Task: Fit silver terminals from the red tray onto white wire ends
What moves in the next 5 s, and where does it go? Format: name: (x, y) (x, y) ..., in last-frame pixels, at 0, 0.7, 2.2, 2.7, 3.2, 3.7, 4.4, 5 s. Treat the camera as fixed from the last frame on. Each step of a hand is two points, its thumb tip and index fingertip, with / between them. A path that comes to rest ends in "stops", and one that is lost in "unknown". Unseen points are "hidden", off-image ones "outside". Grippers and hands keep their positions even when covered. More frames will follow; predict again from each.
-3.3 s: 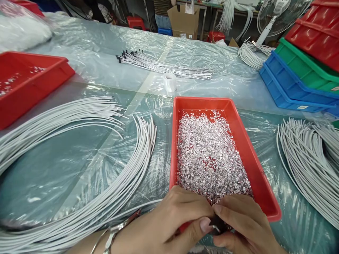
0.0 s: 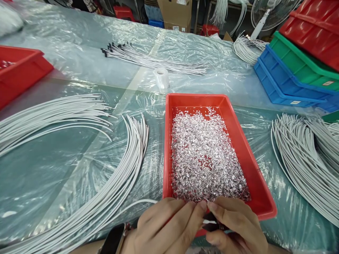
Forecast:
dark metal snips: (214, 222) (216, 226) (236, 215) (240, 214) (236, 212) (237, 209) (234, 201) (232, 200)
white wire: (134, 205) (133, 211) (130, 223) (132, 214) (131, 207) (133, 207) (137, 206) (137, 206)
right hand: (215, 238)/(208, 199) (218, 237)/(206, 201) (209, 213)/(206, 211) (211, 211)/(210, 217) (209, 213)/(210, 213) (210, 219)/(214, 218) (208, 213)/(214, 215) (209, 215)/(215, 215)

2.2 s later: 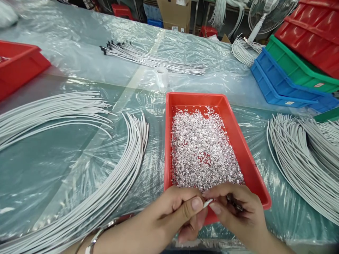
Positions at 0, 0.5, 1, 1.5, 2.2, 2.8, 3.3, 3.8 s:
dark metal snips: (234, 202) (237, 202) (234, 201) (235, 198) (232, 192) (231, 191) stops
white wire: (135, 211) (136, 204) (135, 198) (136, 198) (140, 197) (140, 198) (142, 198) (143, 199)
left hand: (205, 199)/(194, 232) (205, 204)/(200, 226) (200, 203)/(206, 204) (200, 206)/(208, 204) (204, 202)/(211, 210) (203, 202)/(200, 224) (205, 208)/(204, 213) (202, 205)/(200, 225)
right hand: (209, 203)/(206, 200) (210, 201)/(210, 205) (209, 203)/(210, 202) (210, 208)/(213, 208) (208, 203)/(214, 205) stops

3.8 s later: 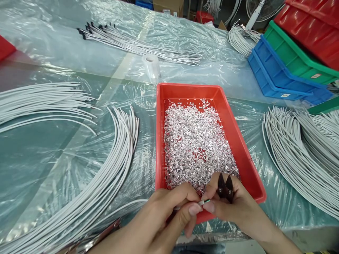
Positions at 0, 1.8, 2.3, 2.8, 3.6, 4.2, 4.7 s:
dark metal snips: (225, 188) hidden (224, 169) (221, 174) (217, 191) (207, 202) (198, 203)
white wire: hidden hidden hidden (94, 195) (112, 226) (114, 217) (110, 215)

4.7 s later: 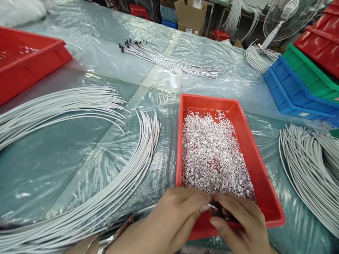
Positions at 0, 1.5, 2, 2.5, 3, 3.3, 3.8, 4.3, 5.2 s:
white wire: (144, 210) (146, 209) (146, 210) (145, 211) (145, 209) (146, 207) (145, 204) (144, 201) (143, 201)
left hand: (199, 205)/(208, 217) (205, 210)/(206, 228) (206, 209)/(207, 237) (204, 211)/(210, 231) (203, 210)/(220, 218) (203, 211)/(224, 207) (198, 211)/(212, 205) (193, 225)/(209, 206) (196, 215)/(216, 205)
right hand: (216, 219)/(212, 200) (214, 218)/(208, 206) (214, 219)/(210, 212) (215, 218)/(210, 216) (215, 212)/(212, 207) (216, 215)/(215, 211) (213, 216)/(213, 218) (211, 218)/(208, 215) (214, 217)/(211, 211)

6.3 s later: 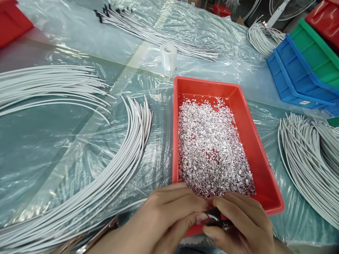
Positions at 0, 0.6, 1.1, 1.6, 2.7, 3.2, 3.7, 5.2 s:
dark metal snips: (218, 219) (225, 243) (220, 243) (225, 249) hidden hidden hidden (238, 200)
white wire: (130, 205) (126, 204) (127, 203) (128, 204) (128, 205) (129, 205) (130, 208) (133, 224)
left hand: (200, 212)/(211, 223) (197, 203)/(207, 206) (196, 206)/(207, 202) (198, 209)/(207, 211) (204, 215)/(219, 221) (202, 215)/(215, 221) (203, 214)/(211, 228) (205, 210)/(205, 231)
right hand: (211, 227)/(211, 209) (221, 216)/(212, 204) stops

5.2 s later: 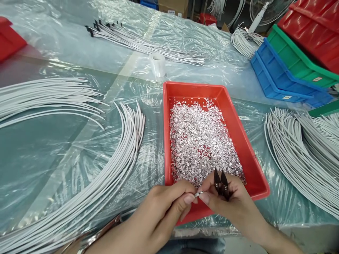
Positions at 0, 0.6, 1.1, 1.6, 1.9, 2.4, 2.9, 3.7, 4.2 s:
dark metal snips: (221, 185) (221, 185) (220, 186) (232, 173) (233, 163) (230, 164) (228, 166) (231, 171) (230, 186)
white wire: (127, 212) (128, 210) (128, 209) (127, 210) (121, 222) hidden hidden hidden hidden
white wire: hidden hidden hidden hidden hidden hidden hidden (149, 144) (107, 242)
left hand: (192, 196)/(193, 215) (191, 195)/(188, 219) (193, 199)/(190, 220) (198, 213)/(196, 226) (203, 232)/(208, 238) unknown
right hand: (198, 193)/(203, 198) (199, 193)/(203, 198) (200, 196)/(203, 198) (212, 170)/(212, 176) (220, 158)/(221, 145) unknown

